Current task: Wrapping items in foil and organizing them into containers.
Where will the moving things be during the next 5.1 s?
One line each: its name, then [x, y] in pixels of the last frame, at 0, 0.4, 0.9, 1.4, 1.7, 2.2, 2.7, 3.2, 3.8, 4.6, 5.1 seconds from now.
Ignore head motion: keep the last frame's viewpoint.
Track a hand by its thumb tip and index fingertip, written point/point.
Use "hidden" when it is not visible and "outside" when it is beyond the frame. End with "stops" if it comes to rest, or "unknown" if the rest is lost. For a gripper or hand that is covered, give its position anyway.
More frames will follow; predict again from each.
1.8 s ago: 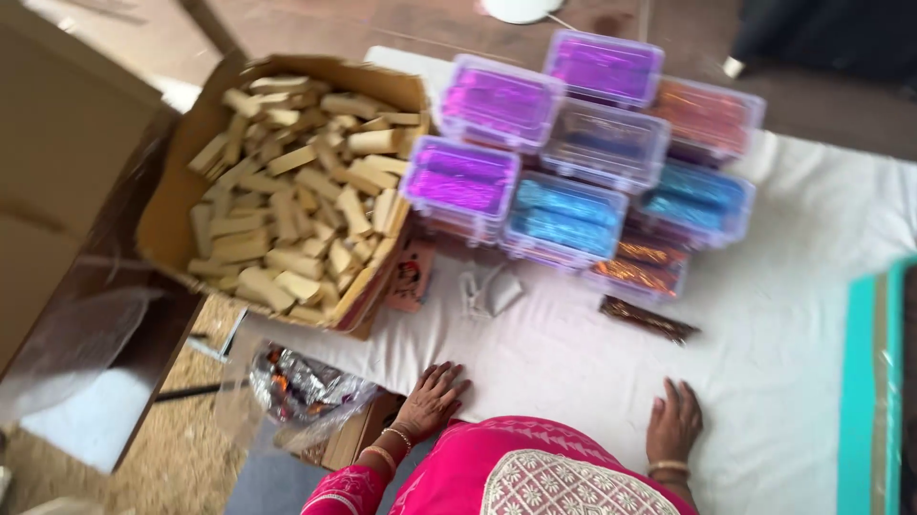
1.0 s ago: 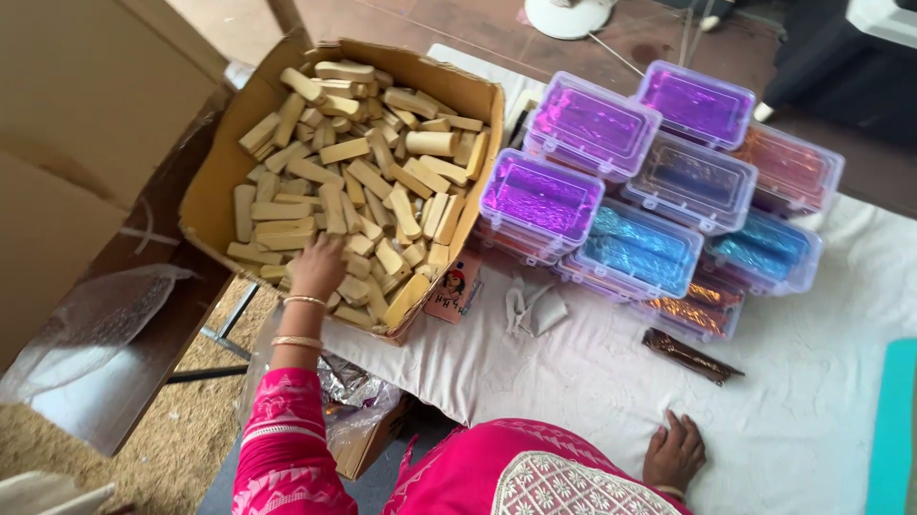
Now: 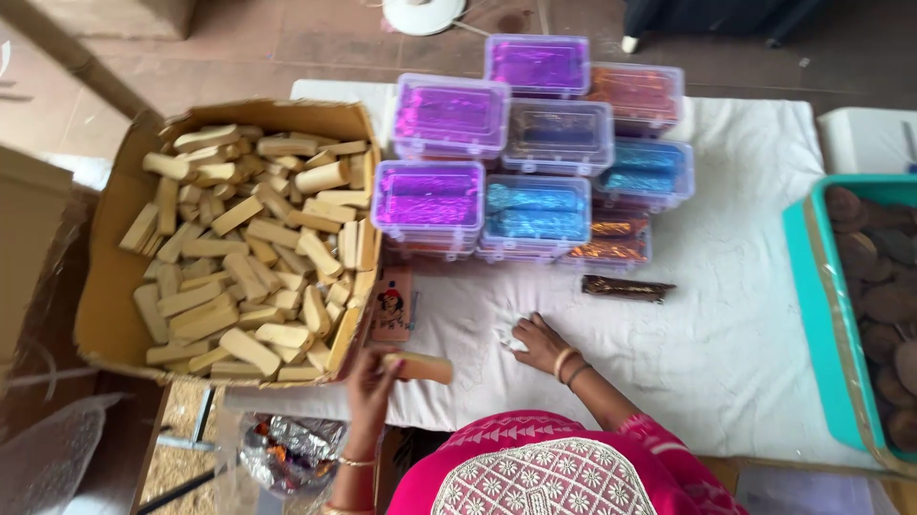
pale wooden block: [418, 368] [551, 354] [613, 384] [593, 374] [598, 381] [568, 323] [551, 321] stops
pale wooden block: [284, 336] [284, 336] [284, 336] [284, 336] [284, 336] [284, 336] [284, 336] [290, 344] [281, 333] [538, 365] [558, 387]
small white cloth: [514, 340] [547, 362] [608, 394] [586, 371] [594, 372] [627, 379] [624, 379] [626, 384] [634, 382] [544, 377] [577, 392]
left hand: [399, 362]/[397, 351] [548, 353]/[543, 345] [596, 369]/[601, 353] [575, 365]/[570, 362] [562, 365]/[557, 364] [540, 341]/[535, 319] [448, 346]/[449, 335] [310, 351]/[295, 339] [275, 335]/[272, 331] [542, 358]/[539, 357] [554, 375]/[545, 377]
right hand: [515, 356]/[516, 340] [558, 369]/[557, 344] [600, 384]/[595, 390] [597, 371]/[585, 361] [592, 377]/[603, 376] [626, 363]/[639, 379] [618, 379]/[630, 384] [623, 384]/[628, 372] [624, 377]/[633, 377] [543, 391]/[541, 344] [569, 403]/[581, 395]

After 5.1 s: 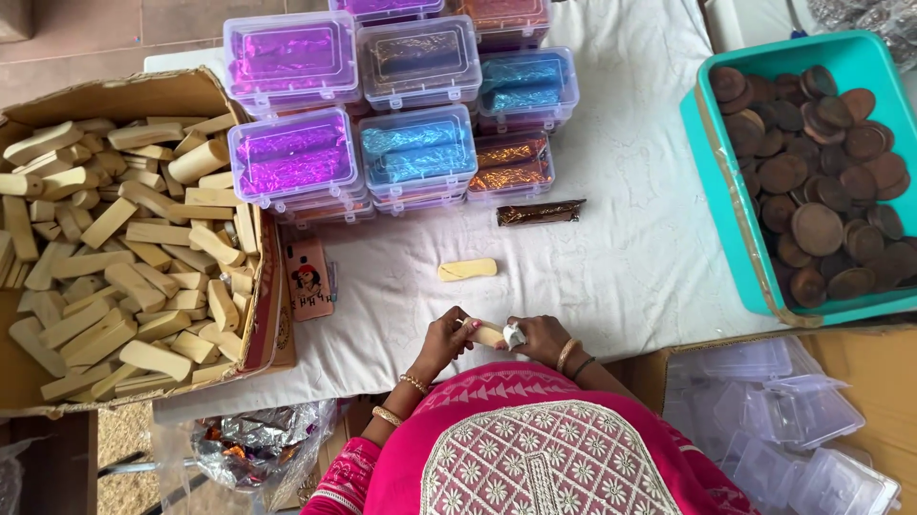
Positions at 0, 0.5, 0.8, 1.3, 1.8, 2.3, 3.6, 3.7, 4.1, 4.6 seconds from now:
pale wooden block: [467, 269] [467, 269] [467, 269] [467, 269] [470, 272] [471, 272] [501, 287] [504, 285] [503, 270] [490, 258]
pale wooden block: [487, 335] [483, 330] [474, 342] [445, 306] [469, 267] [468, 267] [494, 279] [496, 277] [500, 262] [489, 252]
small white cloth: [513, 335] [523, 280] [454, 279] [539, 288] [567, 301] [565, 302] [517, 267] [520, 266] [502, 304] [501, 315]
left hand: [478, 324]/[471, 328] [461, 313]/[461, 324] [453, 327]/[453, 335] [420, 305]/[425, 308] [454, 284]/[448, 266] [455, 286]/[453, 261] [483, 302]/[483, 290] [485, 300]/[484, 287] [487, 288]/[482, 265] [471, 275]/[474, 245]
right hand: [497, 348]/[511, 337] [506, 283]/[516, 265] [470, 289]/[437, 277] [533, 294]/[530, 286] [562, 303]/[561, 292] [559, 306]/[559, 294] [535, 260]/[510, 255] [534, 263]/[515, 259] [509, 287]/[493, 288] [511, 297]/[497, 297]

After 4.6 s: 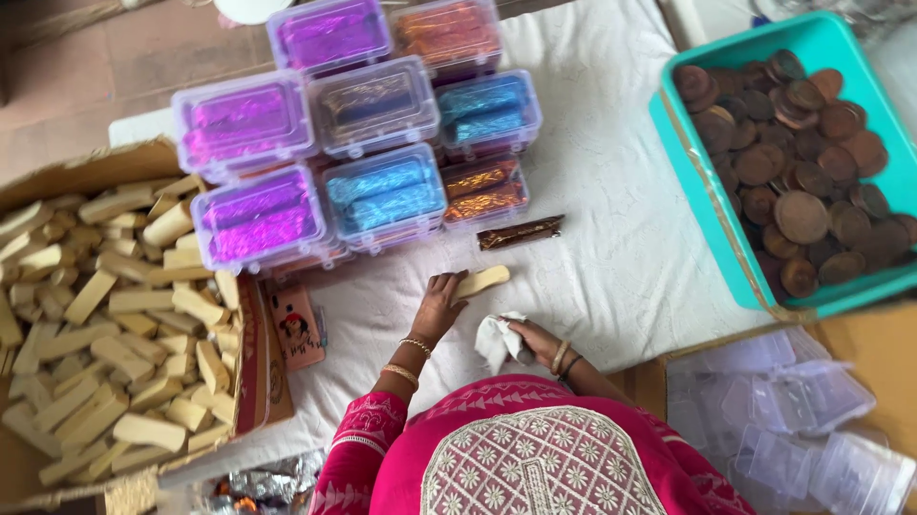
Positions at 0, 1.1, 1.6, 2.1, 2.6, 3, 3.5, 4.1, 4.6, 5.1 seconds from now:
small white cloth: [499, 340] [323, 311] stops
clear plastic bag of foil sheets: [258, 489] [258, 489] [259, 484] [265, 478] [271, 477] [276, 477] [262, 479] [221, 503] [218, 497] [221, 512]
purple and silver foil sheet: hidden hidden hidden hidden [256, 451] [249, 469] outside [174, 512] stops
left hand: [466, 302]/[466, 273] [318, 387]/[304, 377] [296, 461]/[286, 461] [333, 436]/[328, 435] [298, 456]/[292, 455] [278, 455]/[264, 458] outside [248, 506]/outside [322, 474]/[293, 462] [342, 458]/[311, 454]
right hand: [508, 320]/[495, 320] [487, 346]/[485, 352] [493, 337]/[491, 344] [498, 335]/[496, 341] [498, 333]/[499, 340] [498, 333]/[499, 341] [496, 331]/[497, 339] [496, 329]/[496, 336] [496, 327]/[497, 334] [490, 325]/[490, 332]

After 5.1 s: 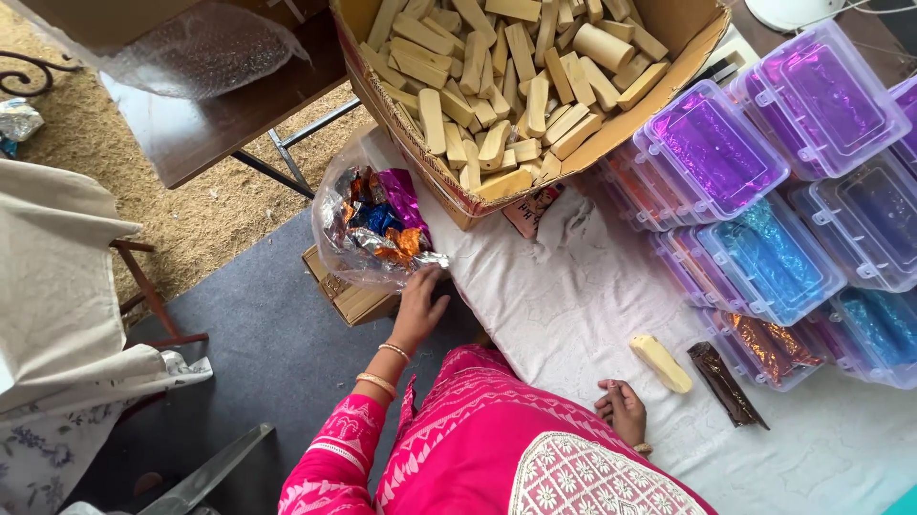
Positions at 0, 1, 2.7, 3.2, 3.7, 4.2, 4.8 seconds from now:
left hand: [448, 300]/[441, 271] [406, 226]/[405, 218] [362, 217]/[364, 214] [432, 235]/[431, 228] [383, 231]/[362, 218] [438, 242]/[430, 230] [392, 291]/[383, 284]
right hand: [610, 383]/[599, 384] [615, 381]/[604, 383] [618, 366]/[607, 371] stops

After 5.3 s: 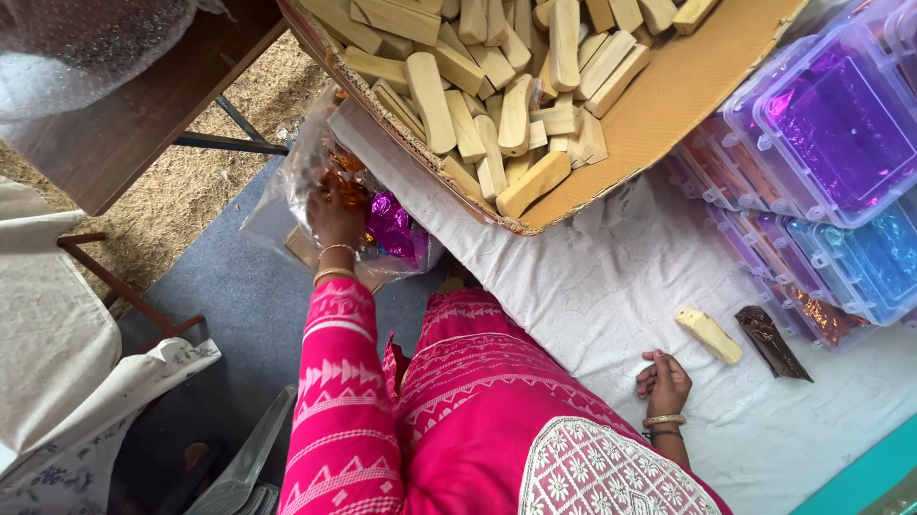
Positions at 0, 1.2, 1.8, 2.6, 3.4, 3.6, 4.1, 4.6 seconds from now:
clear plastic bag of foil sheets: [351, 207] [345, 211] [340, 215] [346, 213] [360, 227] [368, 230] [363, 229] [352, 220]
purple and silver foil sheet: [391, 226] [391, 226] [391, 226] [391, 226] [391, 226] [313, 287] [298, 305] [339, 359]
left hand: [361, 212]/[339, 182] [314, 219]/[296, 207] [312, 232]/[293, 223] [323, 225]/[319, 213] [392, 284]/[375, 264] [404, 291]/[401, 276] [385, 277]/[385, 280] [368, 237]/[363, 237]
right hand: [659, 352]/[645, 356] [662, 354]/[649, 358] [662, 351]/[649, 355] [565, 306]/[568, 304] [543, 303]/[547, 296] [541, 304]/[546, 296] stops

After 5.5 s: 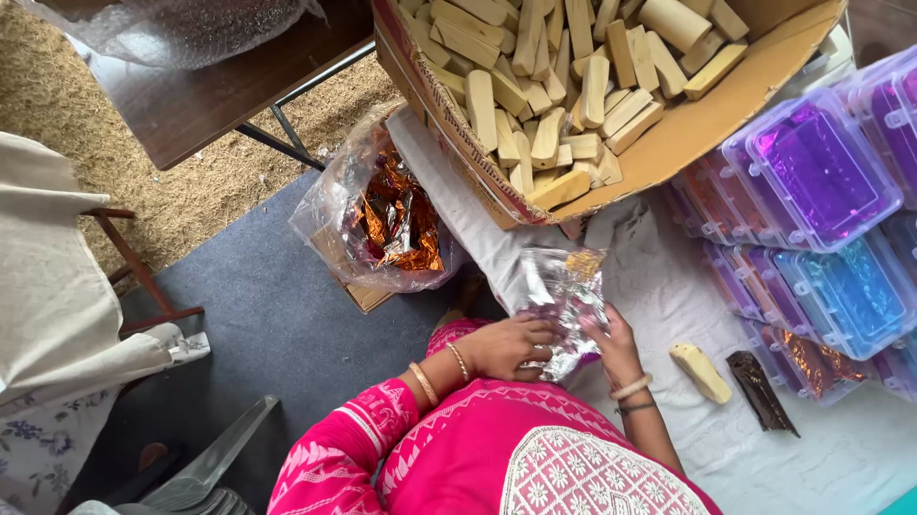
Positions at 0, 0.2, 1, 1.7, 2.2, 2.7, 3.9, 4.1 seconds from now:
purple and silver foil sheet: [562, 308] [606, 340] [638, 376] [633, 380] [629, 381] [630, 378] [589, 290] [587, 296]
orange and silver foil sheet: [401, 233] [401, 233] [401, 233] [401, 233] [384, 226] [399, 223] [610, 331] [613, 336]
left hand: [535, 372]/[545, 356] [493, 301]/[491, 286] [406, 204]/[408, 190] [335, 172]/[339, 172] [376, 254]/[371, 249] [383, 251]/[381, 232] [558, 343]/[556, 307] [555, 350]/[562, 301]
right hand: [586, 321]/[586, 298] [634, 351]/[636, 339] [664, 395]/[666, 387] [657, 394]/[660, 386] [653, 392]/[655, 383] [655, 392]/[658, 382] [615, 338]/[599, 325] [620, 343]/[603, 331]

